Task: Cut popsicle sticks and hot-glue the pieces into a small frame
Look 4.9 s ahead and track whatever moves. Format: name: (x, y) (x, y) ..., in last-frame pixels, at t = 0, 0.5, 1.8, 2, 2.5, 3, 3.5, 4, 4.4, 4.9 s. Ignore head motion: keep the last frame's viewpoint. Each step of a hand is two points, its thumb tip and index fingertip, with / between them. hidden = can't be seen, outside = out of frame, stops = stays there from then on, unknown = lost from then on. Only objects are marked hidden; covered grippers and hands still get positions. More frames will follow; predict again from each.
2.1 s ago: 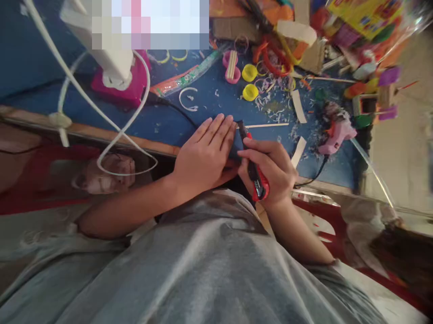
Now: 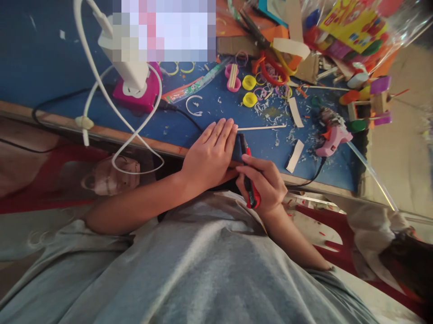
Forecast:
red utility knife: (248, 175) (306, 152) (314, 137) stops
thin wooden stick: (260, 128) (261, 127) (242, 129) (246, 124) (275, 138) (282, 145) (286, 152) (275, 161) (273, 168) (281, 167)
left hand: (239, 163)/(235, 126) (243, 160)/(237, 126) (232, 127)/(230, 129) (236, 125)/(231, 128) (259, 137)/(260, 138) (268, 140)/(274, 145) (277, 151)/(276, 152) (262, 163)/(251, 169) (255, 170)/(248, 182) (263, 165)/(253, 180)
right hand: (242, 170)/(235, 169) (285, 157)/(295, 150) (249, 127)/(250, 132) (259, 119)/(254, 127) (291, 137)/(280, 142) (296, 145)/(283, 141) (301, 154)/(289, 162) (291, 159)/(281, 171) (293, 170)/(280, 183) (302, 168)/(293, 183)

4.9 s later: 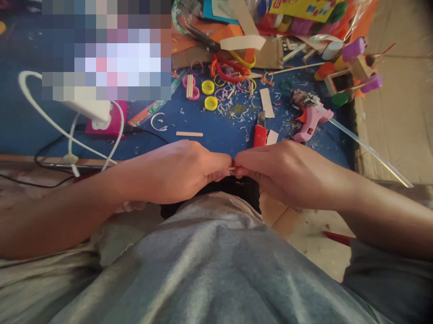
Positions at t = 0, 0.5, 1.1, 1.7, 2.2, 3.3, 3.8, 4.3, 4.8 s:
thin wooden stick: (232, 169) (231, 169) (230, 172) (230, 156) (231, 153) (211, 132) (202, 61) (199, 74) (210, 119)
thin wooden stick: hidden hidden hidden hidden hidden (243, 144) (227, 74) (248, 73) (236, 86)
left hand: (216, 170)/(209, 186) (216, 173)/(209, 186) (218, 174)/(207, 186) (214, 156)/(217, 165) (214, 156)/(215, 165) (212, 135)/(220, 128) (213, 60)/(218, 58) (211, 81)/(211, 70) (211, 121)/(212, 125)
right hand: (250, 167)/(245, 184) (247, 168)/(242, 184) (246, 168)/(242, 186) (247, 155)/(240, 169) (246, 154)/(239, 167) (242, 147)/(235, 159) (232, 82)/(229, 100) (255, 74)/(241, 85) (242, 91)/(232, 98)

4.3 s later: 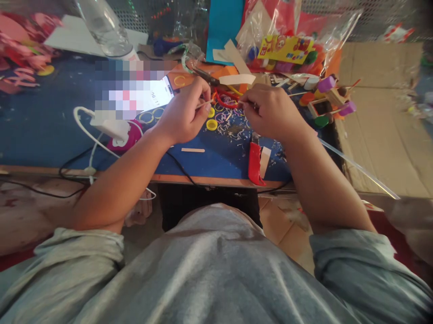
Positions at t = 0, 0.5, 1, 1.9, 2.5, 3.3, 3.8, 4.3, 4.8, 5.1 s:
red utility knife: (254, 160) (254, 160) (254, 160) (260, 154) (236, 179) (232, 179) (232, 180) (231, 180) (235, 181) (235, 181)
thin wooden stick: (203, 104) (211, 138) (208, 135) (217, 160) stops
thin wooden stick: (242, 103) (232, 112) (225, 119) (256, 147) (241, 188) (241, 186) (237, 187) (233, 188) (241, 192) (240, 192)
left hand: (212, 109)/(212, 101) (212, 140)/(213, 143) (209, 135)/(209, 138) (216, 161)/(217, 163) (212, 163)/(216, 165) stops
right hand: (247, 104)/(237, 111) (238, 116)/(229, 120) (227, 126)/(220, 124) (257, 157)/(254, 137) (238, 188)/(221, 162) (235, 188)/(218, 162) (234, 186)/(219, 162) (233, 188)/(221, 162) (238, 192)/(225, 164) (237, 191)/(225, 164)

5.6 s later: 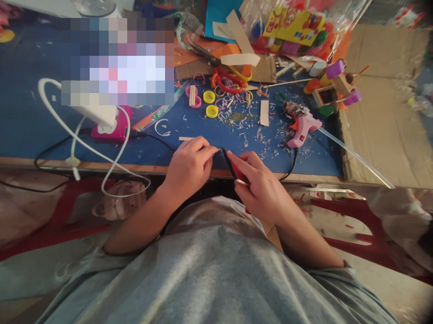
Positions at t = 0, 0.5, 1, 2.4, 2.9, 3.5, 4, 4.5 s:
thin wooden stick: (242, 182) (239, 183) (236, 180) (238, 181) (237, 180) (231, 176) (240, 174) (239, 175)
right hand: (238, 182)/(226, 152) (237, 182)/(224, 152) (233, 179)/(219, 152) (235, 182)/(219, 151) (235, 180)/(221, 151) (229, 176)/(218, 148) (235, 174)/(223, 146) (234, 175)/(220, 147)

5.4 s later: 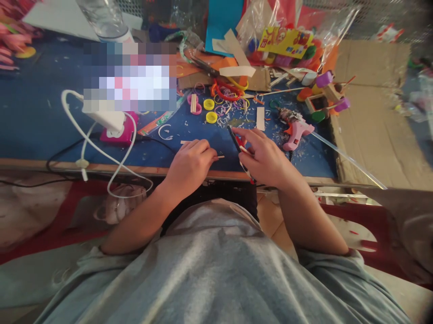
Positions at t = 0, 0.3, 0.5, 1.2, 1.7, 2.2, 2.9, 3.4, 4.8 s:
red utility knife: (242, 149) (249, 130) (232, 135) (246, 124) (245, 126) (247, 127) stops
thin wooden stick: (218, 157) (209, 142) (202, 130) (207, 121) (211, 131) (219, 128) (223, 149) (220, 156) (216, 160)
thin wooden stick: (244, 149) hidden hidden hidden hidden (221, 125) (224, 148) (221, 154) (217, 158)
left hand: (214, 155)/(212, 159) (193, 115)/(193, 120) (199, 124)/(198, 128) (203, 121)/(203, 123) (210, 133)/(212, 132) (218, 136)/(214, 123) (216, 148)/(217, 147) (211, 155)/(215, 157) (205, 157)/(209, 159)
right hand: (244, 153)/(230, 130) (246, 135)/(231, 106) (235, 142)/(220, 121) (246, 131)/(239, 113) (247, 134)/(240, 119) (230, 130)/(219, 130) (232, 150)/(228, 154) (228, 157)/(219, 155) (224, 158)/(218, 161)

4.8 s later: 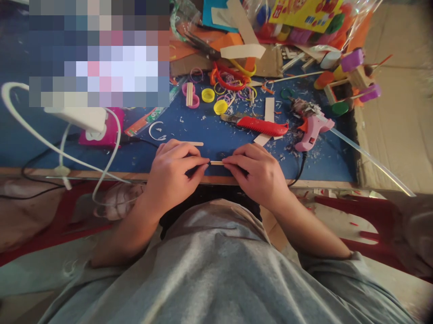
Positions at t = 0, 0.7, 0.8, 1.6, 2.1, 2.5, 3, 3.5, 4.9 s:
right hand: (226, 161)/(220, 165) (227, 162)/(223, 163) (228, 162)/(226, 165) (235, 166)/(233, 161) (234, 164)/(233, 162) stops

